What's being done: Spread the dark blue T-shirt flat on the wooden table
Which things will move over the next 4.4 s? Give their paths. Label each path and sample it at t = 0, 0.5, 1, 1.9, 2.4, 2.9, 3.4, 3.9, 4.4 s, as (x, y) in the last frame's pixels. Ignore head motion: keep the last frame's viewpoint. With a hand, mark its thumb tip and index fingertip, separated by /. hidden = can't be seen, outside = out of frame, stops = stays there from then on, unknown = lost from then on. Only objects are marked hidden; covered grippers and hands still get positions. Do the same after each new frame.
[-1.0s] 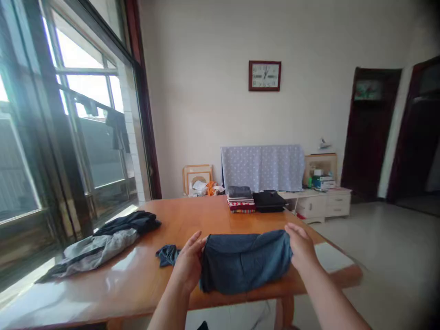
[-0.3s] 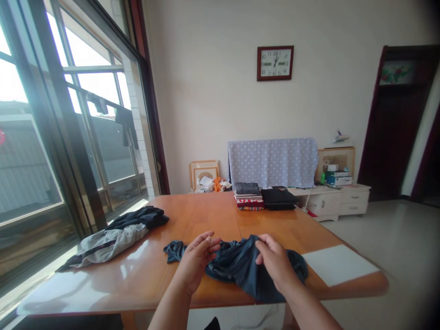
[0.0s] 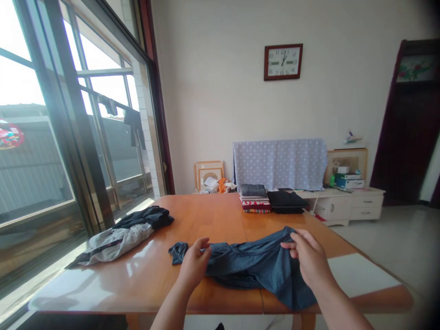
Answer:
dark blue T-shirt: (251, 264) (251, 264) (252, 266) (235, 252) (225, 265) (227, 261) (231, 273) (224, 251) (229, 249)
left hand: (211, 247)/(210, 241) (210, 259)/(211, 258) (222, 255)/(220, 250) unknown
right hand: (290, 233)/(291, 234) (302, 241)/(303, 242) (296, 252)/(295, 247) (241, 239)/(236, 243) (230, 259)/(218, 237) (250, 210)/(253, 213) (270, 209)/(269, 208) (290, 201)/(289, 198) (319, 187)/(314, 173)

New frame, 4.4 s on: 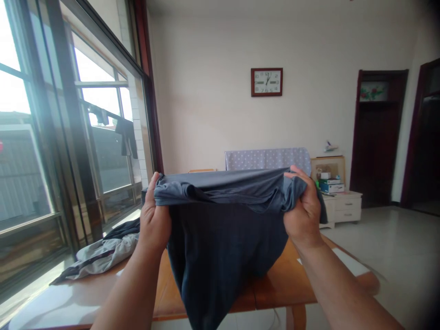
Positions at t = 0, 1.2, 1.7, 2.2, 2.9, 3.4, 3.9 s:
dark blue T-shirt: (223, 238) (202, 245) (199, 249) (203, 249) (206, 238) (206, 241) (207, 252)
left hand: (168, 191)/(159, 176) (169, 236)/(165, 233) (172, 266)/(169, 274) (198, 310)/(196, 281) (184, 257)/(185, 258) (175, 266)/(178, 259) (145, 262)/(148, 266)
right hand: (289, 186)/(286, 175) (229, 223)/(228, 222) (238, 250)/(248, 259) (248, 273)/(243, 260) (252, 239)/(251, 238) (254, 246)/(253, 240) (267, 245)/(268, 246)

